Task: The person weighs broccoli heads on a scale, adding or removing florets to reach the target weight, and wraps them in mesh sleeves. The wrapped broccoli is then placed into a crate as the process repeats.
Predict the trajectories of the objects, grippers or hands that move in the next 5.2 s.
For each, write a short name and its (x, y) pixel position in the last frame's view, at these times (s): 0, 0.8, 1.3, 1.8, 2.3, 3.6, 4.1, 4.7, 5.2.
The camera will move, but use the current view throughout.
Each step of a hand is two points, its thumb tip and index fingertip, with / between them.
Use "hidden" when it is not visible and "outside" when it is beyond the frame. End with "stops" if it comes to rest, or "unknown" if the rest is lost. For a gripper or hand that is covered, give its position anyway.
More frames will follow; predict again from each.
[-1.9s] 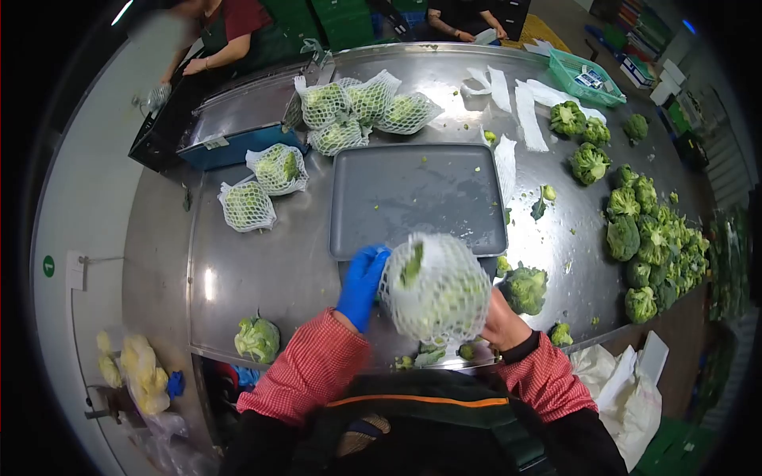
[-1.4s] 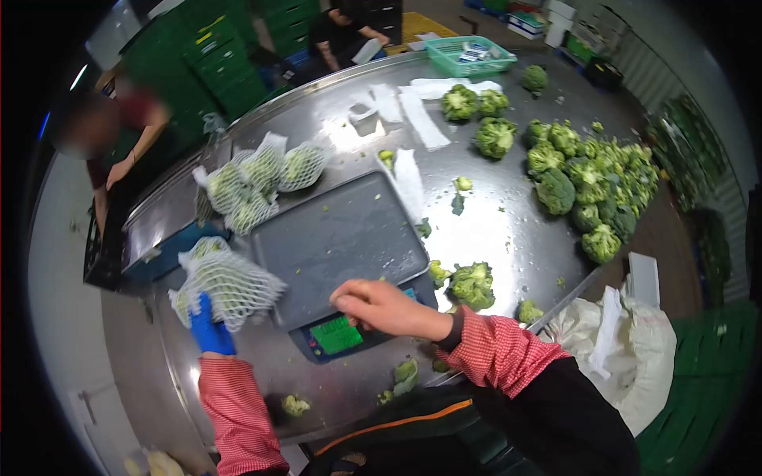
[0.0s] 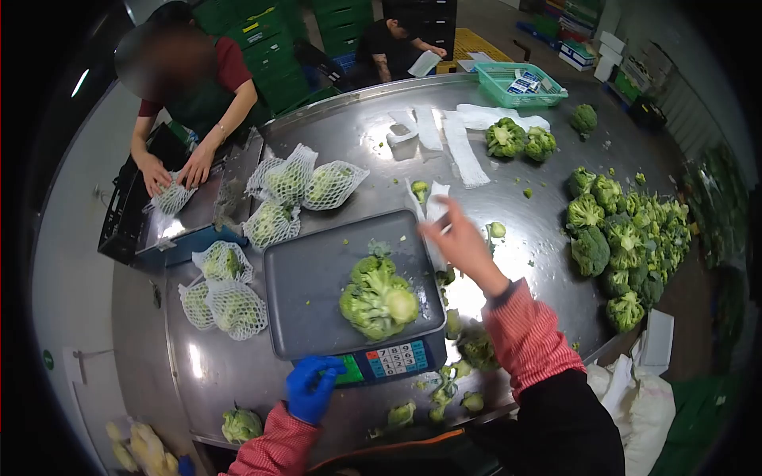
broccoli head: (379, 295) (379, 295) (379, 295) (379, 295) (379, 295) (388, 435) (398, 397) (349, 303) (343, 316)
white foam mesh sleeve: (437, 214) (413, 371) (406, 415) (392, 417) (380, 404) (394, 429) (396, 389) (351, 304) (344, 320)
left hand: (335, 371)/(337, 366) (408, 385)/(409, 363) (401, 395)/(424, 389) (365, 368)/(384, 358) (369, 358)/(392, 346) (354, 398)/(379, 386) (340, 379)/(366, 374) (323, 346)/(322, 344) (301, 320)/(288, 293)
right hand: (419, 229)/(439, 204) (427, 399)/(446, 341) (422, 402)/(428, 401) (412, 402)/(421, 402) (413, 420)/(405, 411) (429, 394)/(398, 406) (419, 384)/(395, 388) (402, 319)/(390, 341) (394, 304)/(402, 283)

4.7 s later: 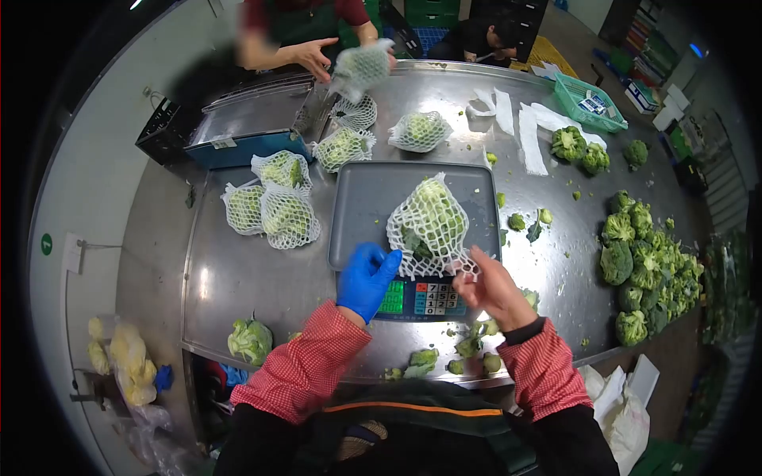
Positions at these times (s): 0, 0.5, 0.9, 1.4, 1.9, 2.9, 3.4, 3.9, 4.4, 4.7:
broccoli head: (430, 224) (426, 231) (365, 188) (238, 169) (245, 173) stops
white foam mesh sleeve: (430, 226) (426, 234) (365, 196) (238, 169) (245, 173) stops
broccoli head: (616, 263) (616, 263) (616, 263) (616, 263) (621, 255) (470, 218) stops
white foam mesh sleeve: hidden hidden hidden (495, 193) (495, 193) (494, 196) (507, 210) (419, 367) (421, 360) (479, 291)
left hand: (397, 256)/(389, 257) (387, 223)/(376, 198) (356, 182)/(349, 167) (231, 166)/(228, 165) (332, 226)/(327, 200) (424, 324)/(428, 315) (448, 318)/(456, 317) (457, 323)/(468, 327) (430, 288)/(439, 288) (445, 285)/(455, 285)
right hand: (474, 250)/(457, 268) (484, 226)/(488, 215) (403, 227)/(409, 195) (533, 251)/(549, 235) (614, 262)/(637, 253) (505, 208)/(514, 208) (538, 243)/(528, 222) (484, 329)/(488, 329) (441, 354)/(433, 357) (520, 264)/(512, 260)

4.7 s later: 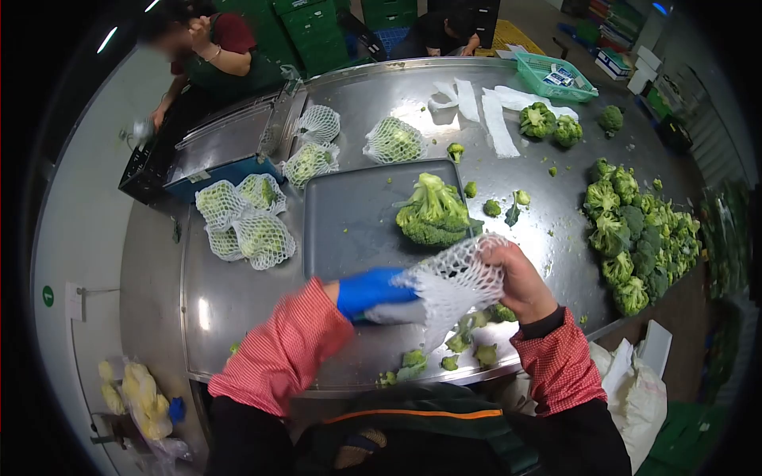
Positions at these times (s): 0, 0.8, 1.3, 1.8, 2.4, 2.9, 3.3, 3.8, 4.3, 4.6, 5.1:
broccoli head: (433, 212) (423, 296) (425, 374) (420, 270) (413, 231) (410, 227) (239, 191) (226, 201) stops
white foam mesh sleeve: (446, 286) (422, 297) (422, 366) (417, 272) (415, 231) (412, 229) (239, 191) (226, 201) stops
broccoli head: (608, 236) (608, 236) (608, 236) (608, 236) (608, 236) (608, 236) (608, 236) (616, 232) (565, 226) (416, 224) (410, 220)
left hand: (413, 284)/(426, 282) (370, 254)/(399, 258) (382, 344)/(400, 338) (389, 314)/(406, 313) (384, 260)/(383, 247) (409, 235)/(386, 204) (241, 190)/(216, 186) (223, 199)/(206, 190) (405, 306)/(409, 302) (419, 332)/(424, 322) (424, 338)/(427, 332)
right hand: (484, 252)/(475, 249) (474, 257)/(454, 265) (461, 335)/(448, 345) (448, 285)/(425, 293) (447, 244)/(429, 260) (429, 253)/(441, 223) (388, 268)/(398, 235) (595, 254)/(620, 229) (582, 235)/(590, 222) (440, 230)/(448, 211) (513, 145)/(525, 148)

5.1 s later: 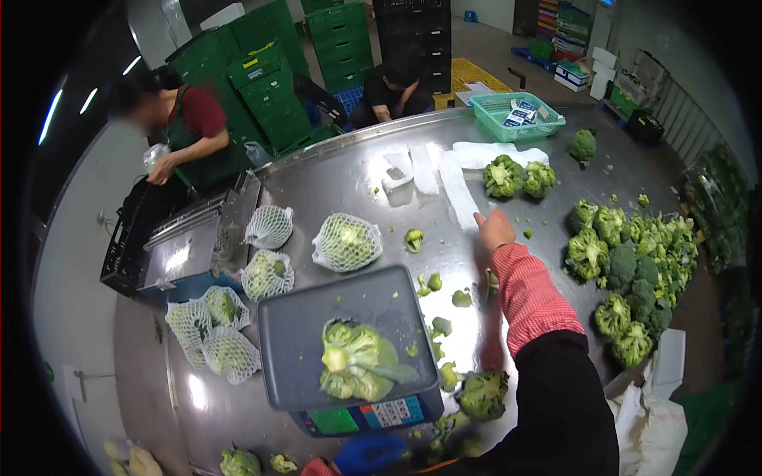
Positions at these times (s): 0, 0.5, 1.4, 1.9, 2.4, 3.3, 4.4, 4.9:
broccoli head: (357, 361) (357, 361) (357, 361) (357, 361) (357, 361) (379, 432) (378, 363) (380, 379)
white foam mesh sleeve: (458, 194) (468, 265) (440, 392) (388, 453) (385, 419) (381, 422) (383, 349) (382, 363)
left hand: (397, 455)/(401, 446) (435, 426)/(443, 414) (460, 421)/(470, 417) (418, 420)/(432, 406) (368, 427)/(400, 418) (322, 386)/(347, 382) (368, 376)/(343, 356) (359, 381)/(339, 358)
right hand: (478, 217)/(492, 216) (514, 278)/(512, 271) (472, 417)/(464, 410) (450, 442)/(458, 441) (402, 402)/(394, 395) (410, 413)/(398, 410) (422, 395)/(436, 387) (431, 352)/(441, 334)

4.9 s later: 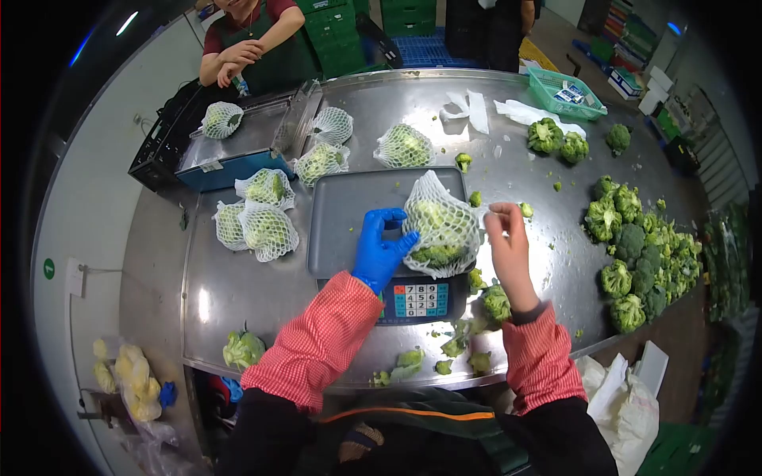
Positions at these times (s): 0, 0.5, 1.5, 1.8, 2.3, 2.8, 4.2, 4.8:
broccoli head: (441, 232) (442, 231) (445, 229) (391, 211) (250, 190) (300, 196) stops
white foam mesh sleeve: (441, 225) (443, 224) (445, 227) (392, 207) (250, 190) (300, 196) stops
broccoli head: (616, 280) (616, 280) (616, 280) (616, 280) (616, 280) (612, 274) (412, 219) (412, 219)
left hand: (417, 237)/(401, 218) (420, 235)/(415, 227) (428, 246)/(399, 210) (373, 224)/(366, 206) (241, 193)/(223, 189) (366, 246)/(370, 222) (385, 307)/(387, 300) (371, 244)/(375, 248)
right hand: (485, 218)/(493, 210) (493, 218)/(483, 222) (494, 234)/(491, 227) (420, 243)/(423, 209) (498, 240)/(506, 229) (603, 277)/(620, 268) (483, 152)/(490, 136) (490, 129)/(490, 126)

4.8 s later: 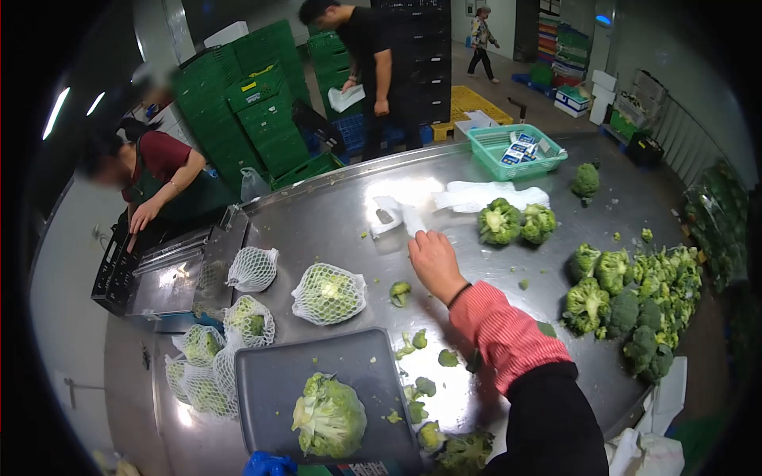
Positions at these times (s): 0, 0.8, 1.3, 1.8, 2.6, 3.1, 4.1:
broccoli head: (330, 416) (330, 416) (330, 416) (330, 416) outside outside (302, 448)
white foam mesh sleeve: (413, 221) outside outside (337, 468) outside outside (303, 449)
left hand: (280, 463)/(287, 463) outside/(397, 475) outside (300, 462)/(311, 455) outside outside (306, 428)/(293, 399)
right hand: (420, 254)/(419, 250) outside outside (365, 459)/(358, 451) outside outside (329, 460)/(345, 423)

